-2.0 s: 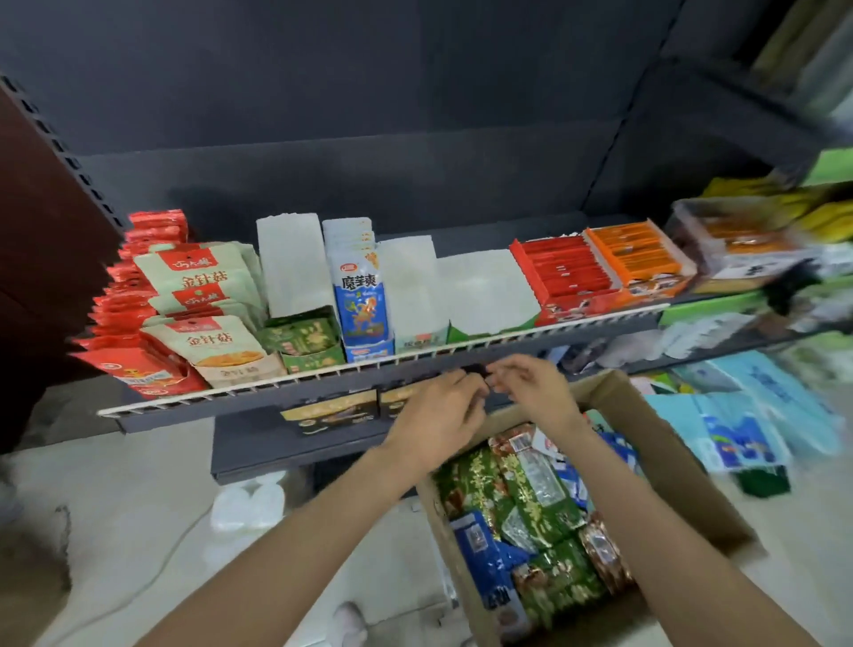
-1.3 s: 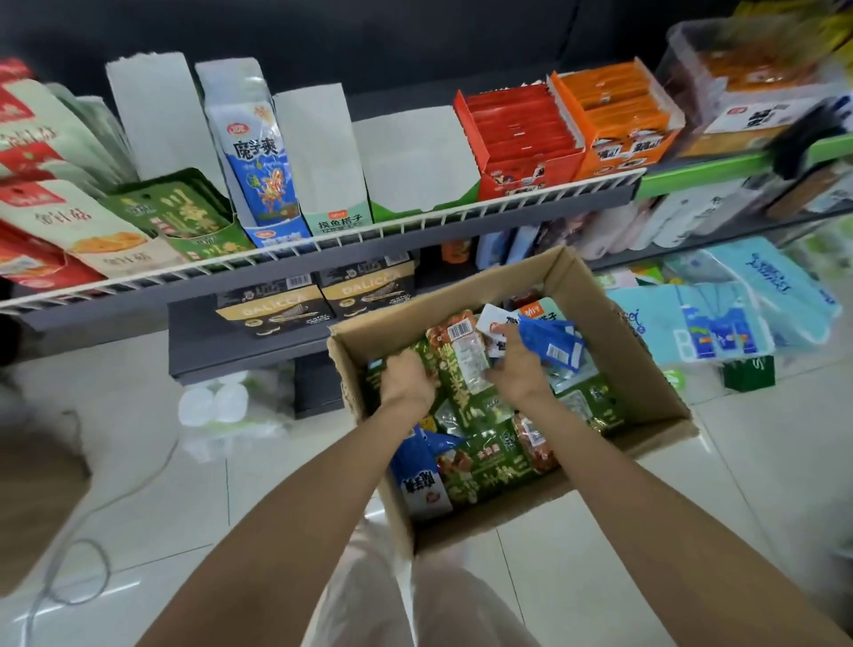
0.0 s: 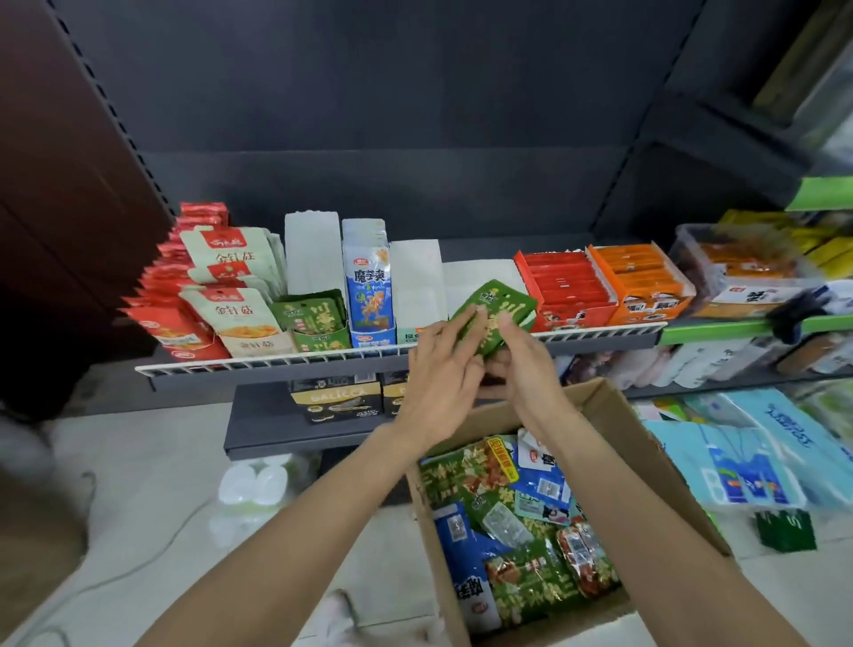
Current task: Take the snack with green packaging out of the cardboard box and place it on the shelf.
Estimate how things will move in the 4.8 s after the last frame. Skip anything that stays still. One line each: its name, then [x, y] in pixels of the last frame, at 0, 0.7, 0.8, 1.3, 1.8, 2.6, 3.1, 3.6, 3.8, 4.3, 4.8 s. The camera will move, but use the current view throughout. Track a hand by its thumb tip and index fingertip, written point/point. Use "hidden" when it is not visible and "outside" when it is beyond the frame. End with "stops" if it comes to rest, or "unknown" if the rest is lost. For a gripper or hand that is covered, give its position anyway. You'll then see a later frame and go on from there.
green snack packet: [485, 320] [289, 195] [282, 210] [283, 251] [293, 269] hidden hidden hidden hidden hidden hidden
green snack packet: [498, 315] [323, 207] [313, 222] [309, 262] [317, 280] hidden hidden hidden hidden hidden hidden
green snack packet: [469, 470] [469, 470] [469, 470] [469, 470] [469, 470] [469, 470] [469, 470] [469, 470] [492, 476] [475, 447] [432, 345]
green snack packet: hidden hidden hidden hidden hidden hidden hidden [596, 555] [591, 554] [543, 405] [499, 374]
left hand: [476, 352]/[483, 308] [301, 309]/[302, 281] [301, 303]/[303, 290] [297, 294]/[305, 290] [288, 309]/[283, 297] [318, 307]/[320, 290] [480, 434]/[484, 419] [473, 486]/[462, 435] [479, 487]/[473, 449] [489, 418]/[462, 404] [454, 355]/[458, 341]
right hand: [497, 313]/[474, 317] [329, 209]/[322, 209] [320, 223]/[311, 223] [312, 272]/[314, 281] [322, 290]/[318, 296] [355, 274]/[340, 270] [518, 419]/[509, 405] [570, 556]/[540, 503] [566, 500]/[566, 502] [549, 421]/[564, 404] [500, 395]/[494, 380]

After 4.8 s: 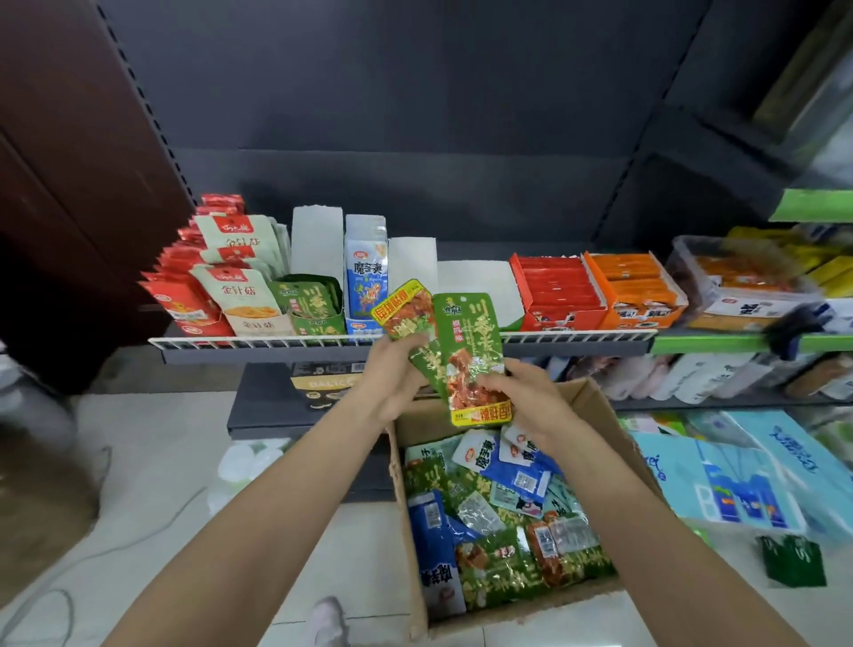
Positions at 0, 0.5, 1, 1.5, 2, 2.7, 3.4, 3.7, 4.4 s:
green snack packet: [414, 331] [362, 323] [352, 234] [348, 226] [325, 242] [330, 273] hidden hidden hidden
green snack packet: [472, 359] [416, 267] [340, 223] [328, 214] [307, 230] [313, 261] hidden hidden hidden
green snack packet: hidden hidden hidden hidden hidden [462, 489] [462, 489] [462, 489] [480, 504]
left hand: [432, 339]/[435, 327] [350, 289]/[355, 286] [312, 240]/[314, 237] [299, 288]/[297, 266] [299, 278]/[296, 282] [300, 280]/[303, 269] [302, 275]/[309, 270] [398, 340]/[403, 344] [442, 477]/[436, 457]
right hand: [472, 379]/[470, 366] [417, 282]/[433, 275] [336, 253]/[342, 238] [318, 247]/[321, 231] [306, 254]/[309, 252] [332, 274]/[323, 275] [342, 263]/[327, 259] [434, 327]/[420, 320] [512, 545]/[513, 519]

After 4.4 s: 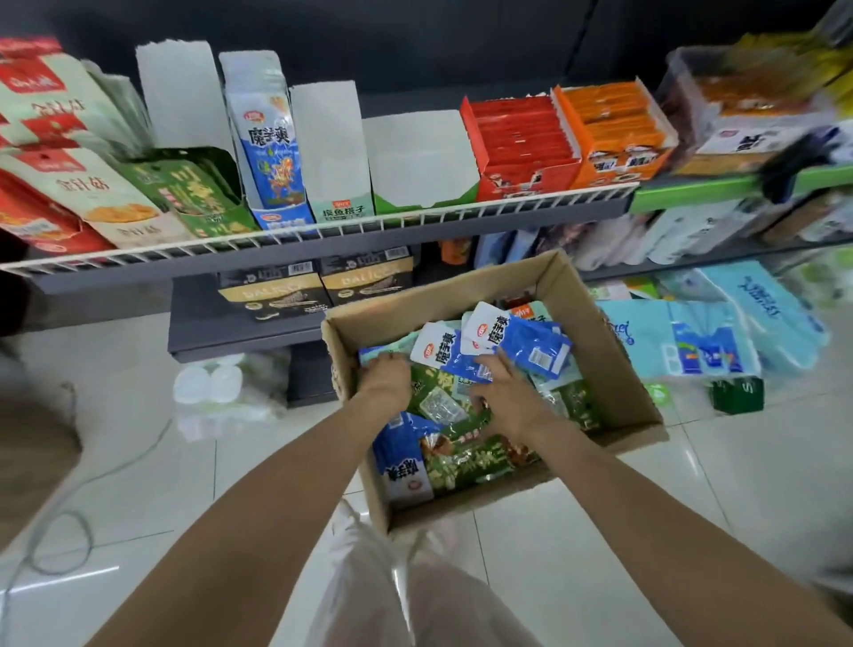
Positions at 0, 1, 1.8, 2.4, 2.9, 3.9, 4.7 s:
green snack packet: [444, 403] [386, 271] [303, 230] [165, 125] [130, 25] [160, 111] [131, 102]
green snack packet: [473, 460] [492, 256] [398, 196] [244, 85] outside [212, 126] [190, 122]
left hand: [402, 380]/[395, 360] [334, 187]/[330, 184] [306, 166]/[312, 172] [192, 68]/[195, 95] [173, 191]/[171, 136] [172, 177]/[177, 157] [160, 163]/[163, 118]
right hand: [478, 438]/[479, 413] [522, 257]/[544, 250] [362, 144]/[368, 162] [174, 84]/[201, 81] [171, 23]/[169, 19] [191, 139]/[199, 130] [192, 136]/[196, 136]

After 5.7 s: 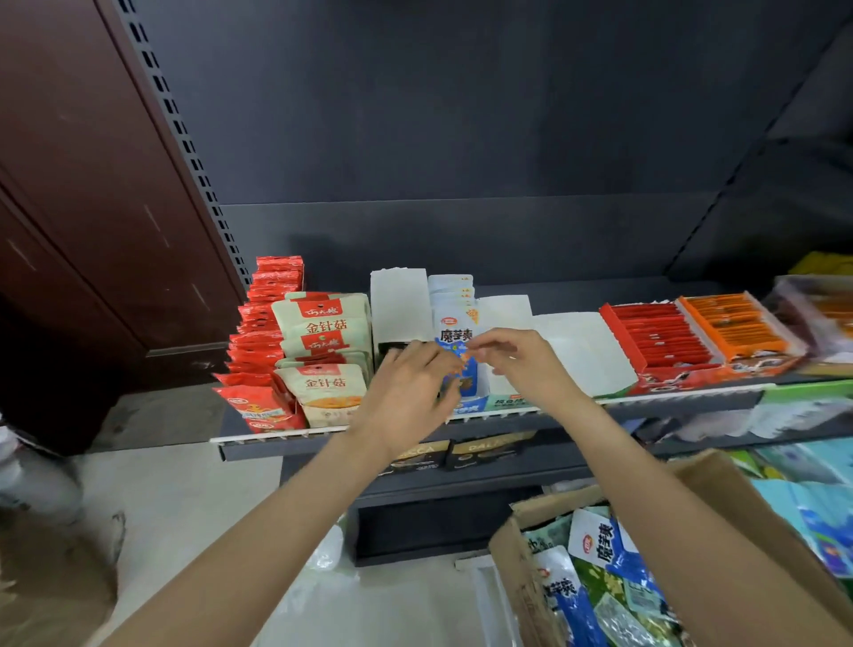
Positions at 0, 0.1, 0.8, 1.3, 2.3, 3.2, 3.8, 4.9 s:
green snack packet: hidden hidden hidden [657, 617] [666, 483] [580, 380] [411, 288] [404, 334]
green snack packet: hidden hidden hidden [729, 565] [711, 434] [588, 392] [417, 288] [408, 334]
left hand: [455, 378]/[452, 374] [500, 407]/[496, 403] [629, 606]/[583, 554] [643, 562]/[628, 568] [615, 452]/[618, 414] [575, 329]/[571, 335] [409, 382]/[398, 342] [409, 378]/[399, 346]
right hand: [477, 350]/[462, 346] [518, 378]/[504, 375] outside/[666, 560] [738, 552]/[730, 557] [757, 473]/[766, 447] [558, 391]/[551, 383] [405, 304]/[407, 289] [420, 335]/[406, 335]

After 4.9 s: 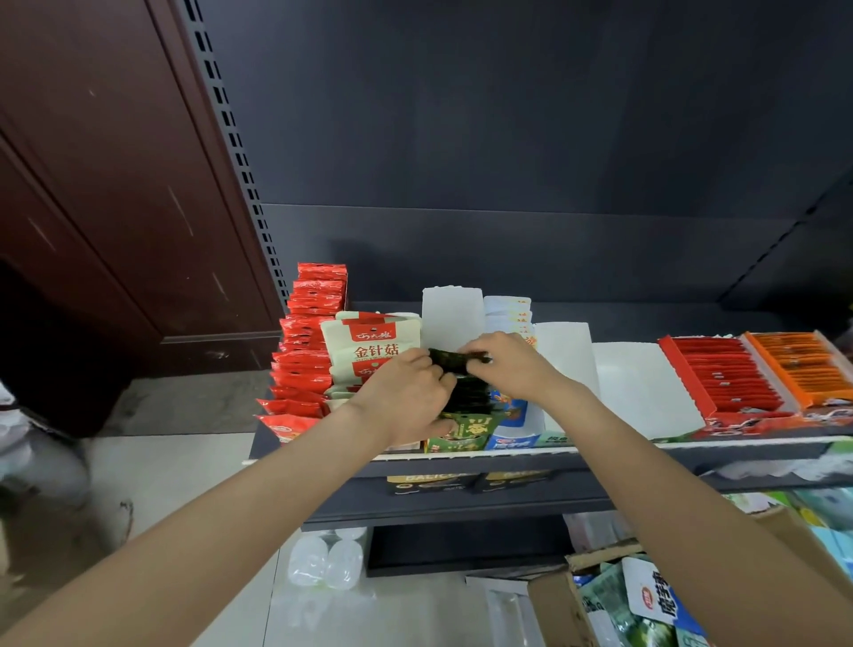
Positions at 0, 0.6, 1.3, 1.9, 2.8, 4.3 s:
green snack packet: hidden hidden outside outside outside [463, 355]
left hand: [463, 413]/[450, 373] [464, 413]/[458, 370] [692, 597]/[686, 587] [699, 622]/[715, 640] [772, 589]/[806, 614] [486, 411]/[468, 357]
right hand: [472, 362]/[455, 360] [487, 365]/[466, 354] [712, 594]/[695, 566] outside/[704, 601] outside/[738, 599] [477, 346]/[458, 340]

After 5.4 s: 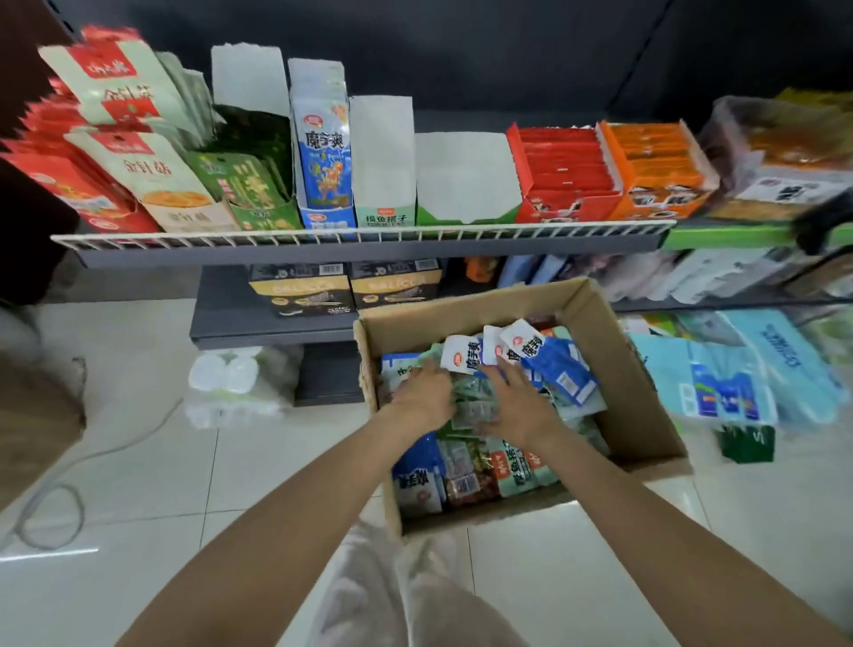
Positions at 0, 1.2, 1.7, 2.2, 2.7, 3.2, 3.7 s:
bunch of green snack packets: [472, 407] [493, 308] [387, 182] outside [218, 2] [227, 84] [215, 70]
left hand: [453, 403]/[445, 375] [467, 307]/[464, 314] [384, 179]/[370, 187] [202, 28]/outside outside [197, 58]/[219, 60] [361, 182]/[373, 175]
right hand: [472, 426]/[483, 364] [522, 306]/[518, 296] [421, 185]/[417, 192] [252, 15]/outside [238, 55]/[245, 31] [254, 89]/[246, 87] [396, 185]/[375, 174]

